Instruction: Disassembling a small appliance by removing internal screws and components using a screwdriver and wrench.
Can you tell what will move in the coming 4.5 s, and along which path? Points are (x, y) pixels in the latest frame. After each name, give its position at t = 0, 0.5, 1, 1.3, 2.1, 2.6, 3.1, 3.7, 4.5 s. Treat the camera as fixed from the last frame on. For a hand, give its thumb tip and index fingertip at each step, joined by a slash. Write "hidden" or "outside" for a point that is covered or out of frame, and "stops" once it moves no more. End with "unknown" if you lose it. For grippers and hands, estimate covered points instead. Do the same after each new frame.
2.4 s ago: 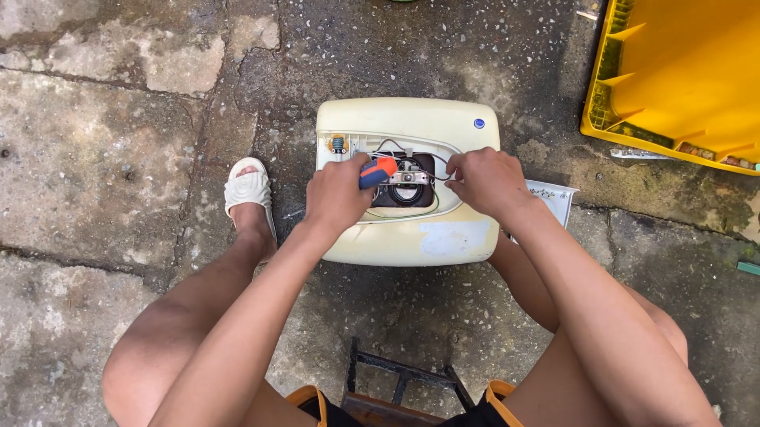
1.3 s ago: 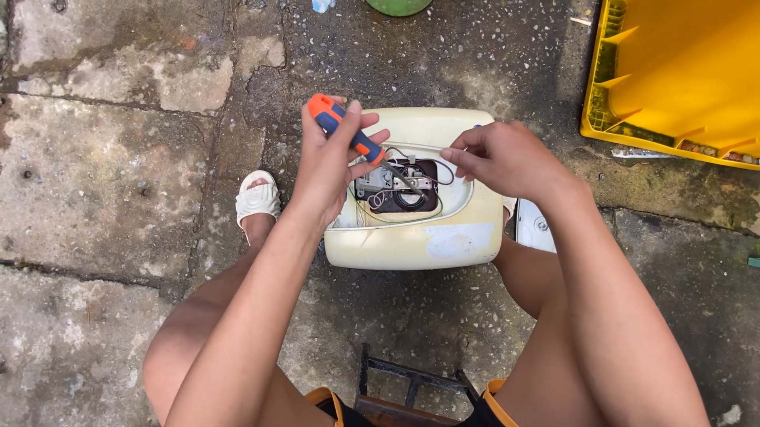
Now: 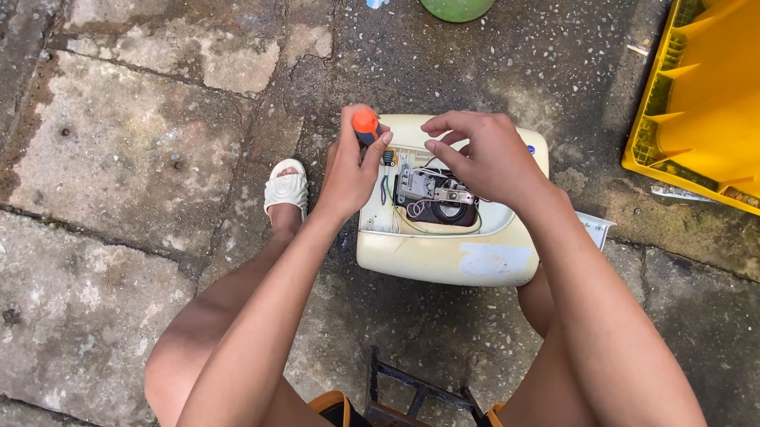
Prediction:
orange and blue screwdriver: (367, 128) (378, 140) (372, 147) (371, 156) (357, 143) (341, 133) (342, 130) (357, 144) hidden
left hand: (385, 131)/(374, 116) (393, 148)/(388, 133) (384, 161)/(387, 141) (378, 171)/(387, 153) (365, 166)/(377, 144) (353, 142)/(351, 117) (354, 133)/(346, 116) (369, 158)/(370, 132) (379, 167)/(378, 168)
right hand: (433, 148)/(424, 133) (434, 151)/(423, 138) (433, 153)/(423, 141) (435, 154)/(424, 141) (433, 162)/(421, 149) (450, 165)/(441, 152) (455, 164)/(445, 151) (453, 164)/(443, 151) (369, 146)/(407, 156)

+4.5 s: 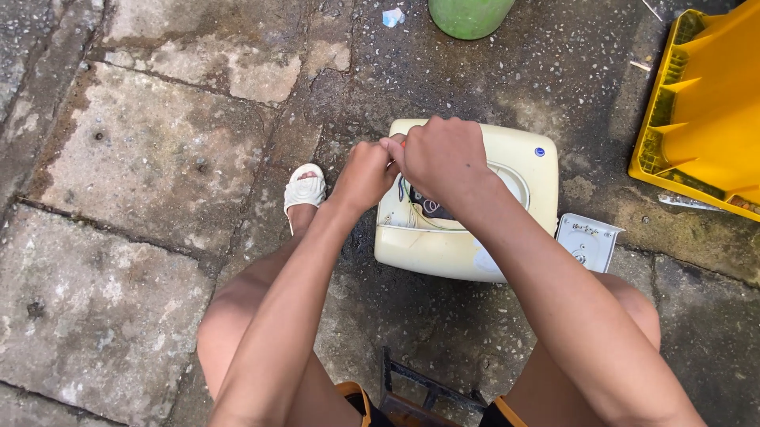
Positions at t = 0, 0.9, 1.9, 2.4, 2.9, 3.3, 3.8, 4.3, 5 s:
left hand: (398, 166)/(396, 167) (402, 166)/(393, 161) (385, 146)/(379, 145) (404, 151)/(397, 160) (393, 147)/(387, 153) (385, 150)/(374, 170) (386, 158)/(376, 172) (394, 158)/(386, 164) (404, 156)/(379, 165)
right hand: (391, 142)/(425, 154) (388, 165)/(405, 141) (391, 160)/(391, 151) (390, 145)/(399, 150) (386, 140)/(400, 146) (388, 145)/(400, 136) (397, 149)/(393, 135) (381, 151)/(408, 140) (408, 146)/(404, 141)

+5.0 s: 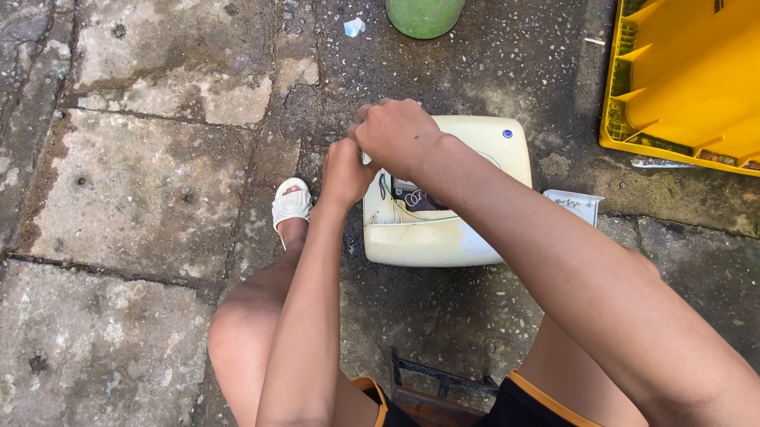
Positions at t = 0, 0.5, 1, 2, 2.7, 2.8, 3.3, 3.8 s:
left hand: (379, 154)/(355, 166) (369, 156)/(363, 160) (377, 150)/(366, 149) (388, 157)/(378, 153) (382, 159)/(375, 155) (378, 155)/(371, 151) (388, 158)/(378, 151) (381, 139)/(368, 147)
right hand: (380, 143)/(376, 139) (376, 137)/(375, 135) (374, 140)/(389, 132) (390, 147)/(387, 133) (386, 158)/(389, 132) (391, 142)/(396, 135) (395, 147)/(388, 134) (417, 154)/(406, 117)

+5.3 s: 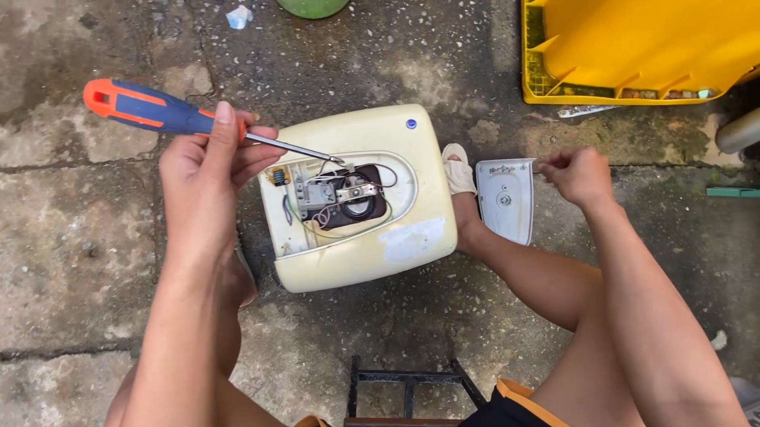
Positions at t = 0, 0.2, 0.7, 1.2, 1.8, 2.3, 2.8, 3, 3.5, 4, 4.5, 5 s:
orange and blue screwdriver: (202, 122) (237, 116) (252, 114) (231, 157) (254, 171) (279, 177) (272, 179) (270, 179) (270, 178) (268, 167) (272, 169) (275, 170)
left hand: (226, 107)/(254, 121) (264, 103)/(284, 120) (271, 109)/(283, 116) (250, 169)/(244, 160) (270, 186)/(267, 181) (277, 192)/(286, 166) (280, 186)/(274, 191) (282, 187)/(272, 191) (285, 189)/(274, 183) (281, 189)/(272, 137) (288, 178)/(269, 172) (298, 179)/(274, 163)
right hand: (539, 167)/(541, 170) (551, 184)/(552, 186) (571, 140)/(572, 141) (393, 127)/(381, 122) (343, 131)/(336, 131) (269, 167)/(270, 159) (260, 190)/(266, 177) (256, 190)/(264, 178) (252, 202)/(274, 173) (275, 184)/(267, 177) (267, 182)/(280, 169) (277, 202)/(261, 148)

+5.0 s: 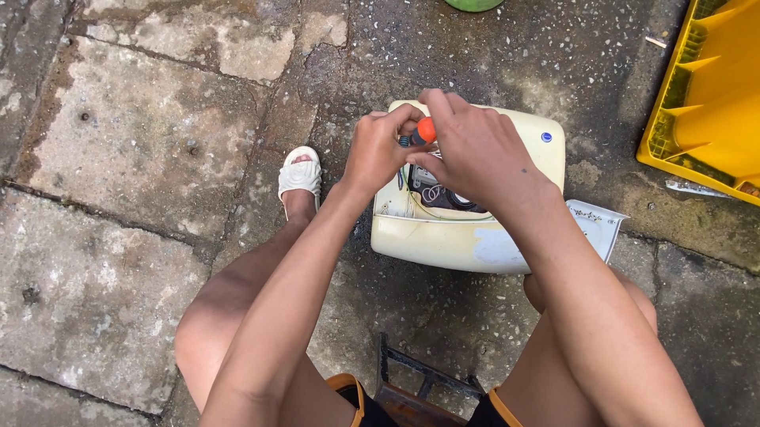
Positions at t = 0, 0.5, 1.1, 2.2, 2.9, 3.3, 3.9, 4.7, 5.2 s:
orange and blue screwdriver: (423, 132) (424, 134) (429, 128) (443, 129) (421, 128) (420, 134) (432, 132) (423, 136) (425, 135)
left hand: (431, 149)/(419, 126) (419, 152)/(424, 128) (427, 148)/(428, 115) (421, 155)/(422, 139) (420, 144)/(404, 135) (418, 150)/(422, 135) (421, 152)/(423, 125) (428, 148)/(425, 114) (428, 149)/(425, 126)
right hand: (418, 161)/(429, 107) (433, 146)/(427, 128) (434, 144)/(439, 123) (434, 137)/(437, 116) (413, 138)/(450, 131) (428, 158)/(423, 123) (425, 162)/(421, 114) (428, 140)/(429, 128) (429, 137)/(433, 123)

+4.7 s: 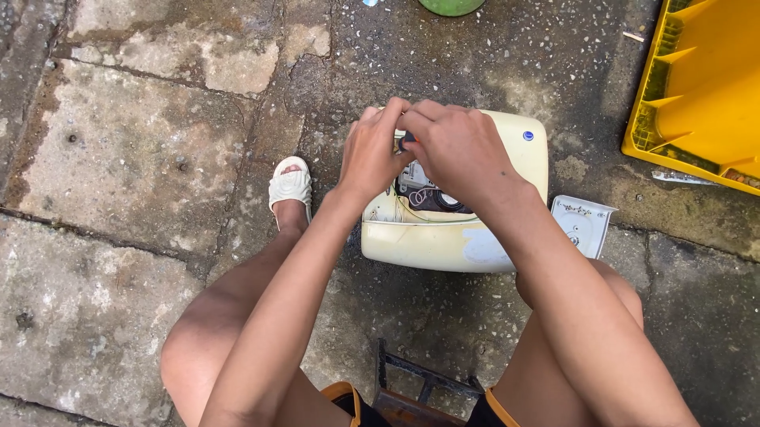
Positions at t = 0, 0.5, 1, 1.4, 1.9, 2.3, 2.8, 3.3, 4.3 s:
orange and blue screwdriver: (406, 140) (408, 140) (415, 134) (417, 128) (413, 130) (410, 137) (408, 139) (405, 141) (401, 142)
left hand: (412, 152)/(407, 119) (412, 153)/(408, 131) (413, 151)/(410, 128) (413, 147)/(405, 131) (409, 152)/(405, 132) (405, 153)/(401, 135) (402, 154)/(400, 145) (400, 157)/(403, 140) (409, 158)/(399, 134)
right hand: (410, 144)/(410, 132) (412, 141)/(414, 128) (412, 142)/(419, 125) (410, 138)/(420, 116) (411, 141)/(417, 120) (408, 147)/(413, 128) (408, 150)/(402, 143) (408, 159)/(398, 132) (404, 156)/(403, 138)

